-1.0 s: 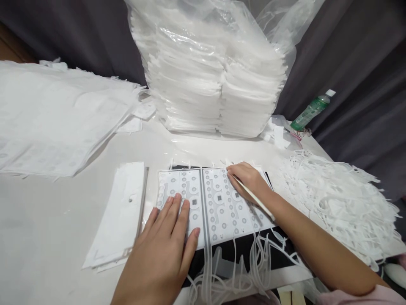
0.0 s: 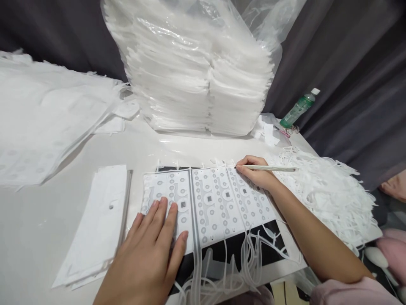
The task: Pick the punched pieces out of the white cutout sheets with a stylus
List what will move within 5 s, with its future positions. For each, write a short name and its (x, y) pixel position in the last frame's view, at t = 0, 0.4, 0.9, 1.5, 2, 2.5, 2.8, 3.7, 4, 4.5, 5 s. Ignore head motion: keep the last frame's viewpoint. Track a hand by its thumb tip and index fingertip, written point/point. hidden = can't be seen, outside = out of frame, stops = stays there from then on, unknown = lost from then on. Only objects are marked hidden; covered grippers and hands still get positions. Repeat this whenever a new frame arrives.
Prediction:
white stylus: (266, 168) (258, 186) (282, 165) (278, 166) (277, 174) (338, 183) (324, 184) (293, 192) (295, 197) (295, 189) (289, 209)
left hand: (182, 238)/(176, 207) (182, 236)/(176, 206) (181, 237)/(176, 204) (179, 236)/(178, 202) (179, 235)/(175, 203) (182, 229)/(176, 199) (207, 235)/(206, 205) (230, 248)/(239, 216) stops
right hand: (238, 167)/(238, 169) (238, 170)/(235, 174) (254, 163)/(256, 166) (251, 164)/(252, 167) (257, 162)/(255, 165) (311, 173)/(310, 177) (302, 170)/(297, 174) (264, 185)/(263, 190) (265, 187)/(264, 191) (265, 183)/(261, 186) (264, 192)/(260, 194)

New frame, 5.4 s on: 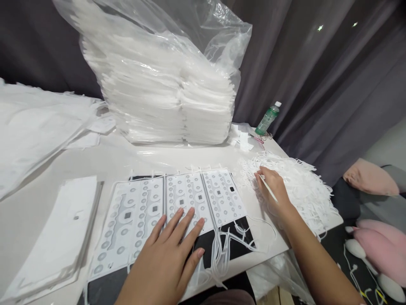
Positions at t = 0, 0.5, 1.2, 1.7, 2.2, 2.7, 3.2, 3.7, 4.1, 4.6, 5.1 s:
white stylus: (268, 188) (249, 194) (248, 219) (270, 207) (271, 214) (264, 226) (267, 225) (268, 226) (268, 228) (265, 216) (234, 203)
left hand: (202, 251)/(206, 220) (202, 254)/(206, 222) (201, 252)/(206, 222) (202, 225)/(207, 219) (215, 191)/(217, 196) (213, 192)/(216, 196) (219, 183)/(220, 184) (215, 193)/(218, 199) (212, 193)/(216, 196) (179, 173)/(186, 164) (189, 234)/(191, 199)
right hand: (256, 174)/(254, 178) (221, 193)/(223, 198) (230, 192)/(228, 196) (249, 182)/(245, 182) (247, 189)/(243, 188) (239, 203)/(235, 204) (239, 203)/(234, 203) (239, 204)/(235, 206) (239, 207)/(235, 208) (237, 201)/(232, 202) (203, 201)/(206, 207)

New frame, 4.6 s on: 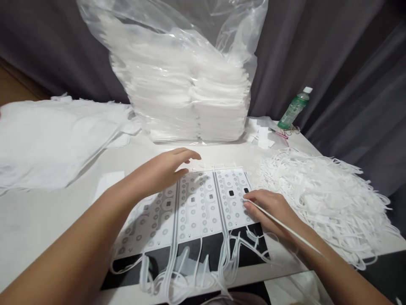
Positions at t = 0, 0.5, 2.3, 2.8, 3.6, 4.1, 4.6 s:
white stylus: (280, 223) (244, 204) (226, 206) (224, 208) (216, 246) (246, 197) (213, 229)
left hand: (189, 169)/(197, 161) (199, 229)/(202, 195) unknown
right hand: (248, 203)/(243, 203) (212, 198)/(216, 204) (194, 207)/(201, 216) (192, 206)/(196, 214) (188, 215)/(186, 222) (216, 185)/(219, 192) (188, 210)/(198, 211)

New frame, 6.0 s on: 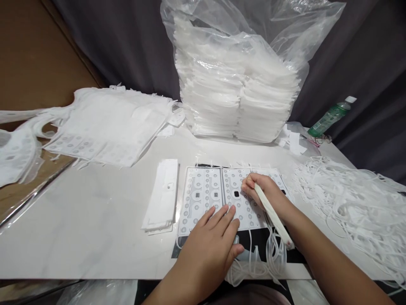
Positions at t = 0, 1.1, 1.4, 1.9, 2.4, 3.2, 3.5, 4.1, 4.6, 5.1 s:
white stylus: (271, 213) (253, 228) (272, 210) (276, 215) (259, 200) (259, 217) (252, 247) (259, 214) (241, 215) (237, 232)
left hand: (242, 243)/(240, 224) (243, 245)/(241, 224) (241, 245)/(243, 226) (227, 243)/(232, 219) (228, 251)/(235, 222) (230, 251)/(233, 227) (227, 245)/(229, 237) (219, 243)/(221, 240) (216, 243)/(219, 245) (216, 243)/(222, 245)
right hand: (243, 187)/(254, 190) (248, 201)/(248, 198) (252, 181)/(260, 184) (234, 186)/(242, 188) (225, 202)/(226, 202) (225, 206)/(222, 210) (225, 214)/(220, 217) (219, 203)/(215, 205) (205, 210)/(204, 211) (205, 214)/(201, 217)

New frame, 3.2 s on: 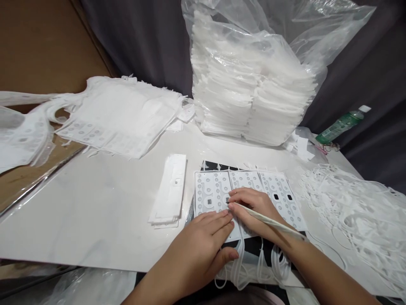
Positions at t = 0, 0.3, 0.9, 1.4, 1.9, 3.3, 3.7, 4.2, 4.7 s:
white stylus: (266, 219) (257, 249) (268, 216) (248, 215) (244, 232) (250, 220) (250, 218) (251, 219) (252, 258)
left hand: (236, 250)/(239, 226) (233, 244)/(235, 236) (225, 241)/(227, 238) (222, 241)/(224, 244) (223, 241)/(227, 244) (218, 241)/(224, 245) (217, 241)/(224, 245) (218, 241)/(224, 246) (218, 240)/(220, 251)
right hand: (232, 205)/(228, 208) (231, 213)/(225, 216) (227, 202)/(222, 203) (212, 207)/(210, 209) (212, 211)/(207, 214) (214, 213)/(209, 213) (214, 212)/(209, 211) (215, 213)/(209, 213) (213, 218)/(213, 222)

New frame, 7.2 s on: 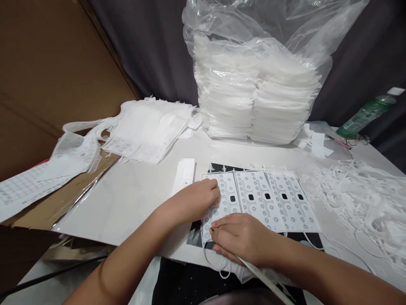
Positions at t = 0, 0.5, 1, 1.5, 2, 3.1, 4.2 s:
white stylus: (257, 271) (259, 274) (259, 273) (253, 262) (250, 261) (252, 263) (260, 223)
left hand: (208, 200)/(211, 206) (202, 182)/(206, 188) (210, 199)/(211, 205) (205, 202)/(211, 205) (204, 190)/(207, 197) (209, 197)/(212, 202) (221, 218)/(212, 198)
right hand: (215, 247)/(216, 247) (214, 252)/(216, 247) (215, 249)/(217, 248) (222, 229)/(219, 229) (222, 221)/(221, 220) (223, 221)/(227, 228) (224, 205)/(238, 199)

